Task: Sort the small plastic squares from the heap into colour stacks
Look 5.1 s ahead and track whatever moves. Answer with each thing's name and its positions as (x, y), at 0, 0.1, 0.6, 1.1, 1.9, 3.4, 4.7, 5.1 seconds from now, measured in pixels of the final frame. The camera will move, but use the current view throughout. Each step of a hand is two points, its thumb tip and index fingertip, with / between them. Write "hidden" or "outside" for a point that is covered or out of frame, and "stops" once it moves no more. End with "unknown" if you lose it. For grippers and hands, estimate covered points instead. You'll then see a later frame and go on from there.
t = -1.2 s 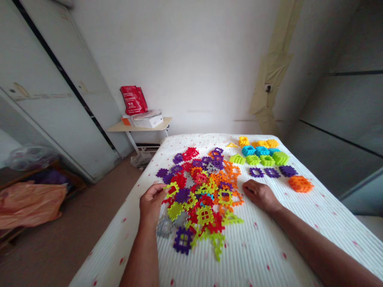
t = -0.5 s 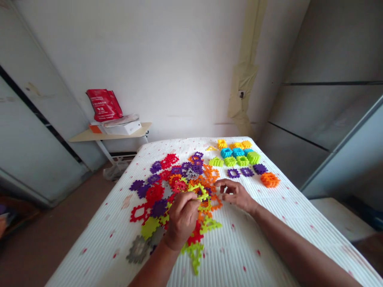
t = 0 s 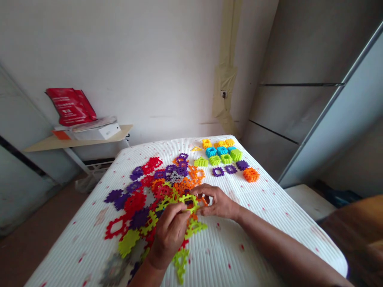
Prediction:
lime green square frame piece: (189, 203) (189, 202) (230, 158) (229, 156) hidden (234, 154) (234, 154) hidden
solid lime green square piece: (129, 242) (129, 242) (129, 242) (129, 242) (129, 242) (127, 236) (178, 198) (214, 160)
left hand: (184, 216)/(190, 215) (184, 215)/(191, 213) (132, 205)/(131, 199) (130, 207)/(128, 199) (122, 207)/(120, 202) (118, 244)/(120, 241) (174, 201)/(173, 211) (170, 200)/(169, 198)
right hand: (197, 216)/(191, 196) (197, 215)/(191, 196) (228, 165)/(226, 157) (230, 159)/(227, 153) (231, 160)/(227, 160) (218, 190)/(217, 194) (180, 210)/(176, 192) (217, 168)/(215, 158)

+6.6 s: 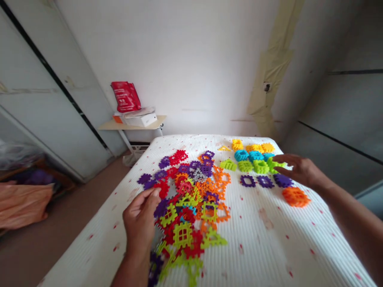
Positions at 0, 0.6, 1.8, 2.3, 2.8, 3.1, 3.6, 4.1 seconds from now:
blue square frame piece: (188, 213) (188, 213) (182, 210) (206, 203) (238, 198) stops
left hand: (157, 193)/(157, 190) (143, 203)/(144, 201) (151, 204)/(152, 202) (148, 204)/(150, 203) (143, 203)/(145, 201) stops
right hand: (275, 169)/(273, 164) (211, 213)/(207, 215) (193, 220)/(194, 220) (216, 200)/(212, 199) (246, 193)/(240, 194) (246, 191)/(245, 191) (245, 207)/(238, 195) (246, 212)/(237, 196)

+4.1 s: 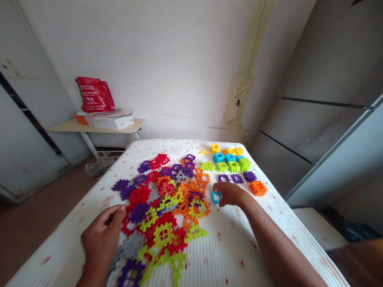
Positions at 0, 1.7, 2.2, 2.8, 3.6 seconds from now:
right hand: (222, 206)/(215, 193) (222, 156)/(214, 151) (195, 181)/(189, 180) (178, 196)/(165, 189) (193, 186)/(190, 182)

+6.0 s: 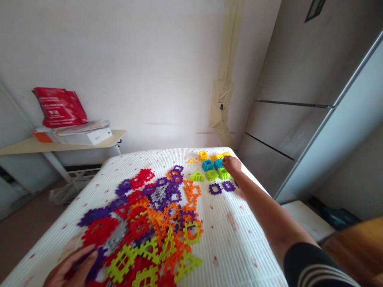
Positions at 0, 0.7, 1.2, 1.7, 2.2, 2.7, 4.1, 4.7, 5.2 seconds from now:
lime green square frame piece: (192, 232) (192, 232) (192, 232) (192, 232) (192, 232) (192, 232) (190, 258) (200, 232) (216, 222)
right hand: (225, 163)/(224, 163) (210, 191)/(209, 194) (201, 212)/(197, 209) (183, 199)/(185, 196) (175, 199)/(173, 195) (197, 210)/(197, 208) (196, 269)/(193, 245) (203, 226)/(201, 236) (222, 206)/(223, 208)

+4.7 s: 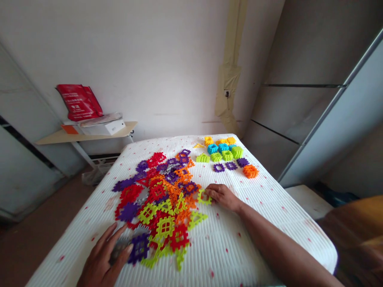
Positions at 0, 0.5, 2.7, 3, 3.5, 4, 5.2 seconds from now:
lime green square frame piece: (205, 196) (218, 192) hidden hidden hidden hidden hidden
lime green triangle piece: (180, 204) (180, 204) (180, 204) (180, 204) (183, 194) (186, 183) (207, 155)
right hand: (207, 191)/(206, 199) (224, 179)/(225, 181) (223, 154)/(225, 154) (204, 184)/(202, 186) (185, 201)/(176, 201) (195, 187)/(190, 183) (212, 157)/(209, 155)

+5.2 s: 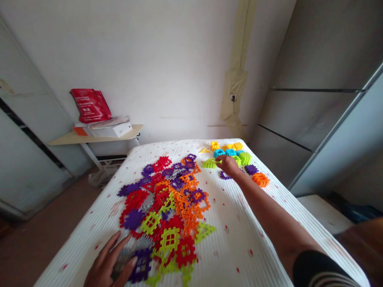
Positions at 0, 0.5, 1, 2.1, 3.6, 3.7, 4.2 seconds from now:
lime green triangle piece: (169, 203) (169, 203) (169, 203) (170, 201) (164, 187) (159, 190) (172, 180)
right hand: (219, 164)/(215, 161) (216, 162)/(213, 161) (215, 162)/(212, 160) (205, 202)/(205, 204) (185, 193)/(183, 192) (178, 194)/(176, 193) (192, 179)/(189, 180)

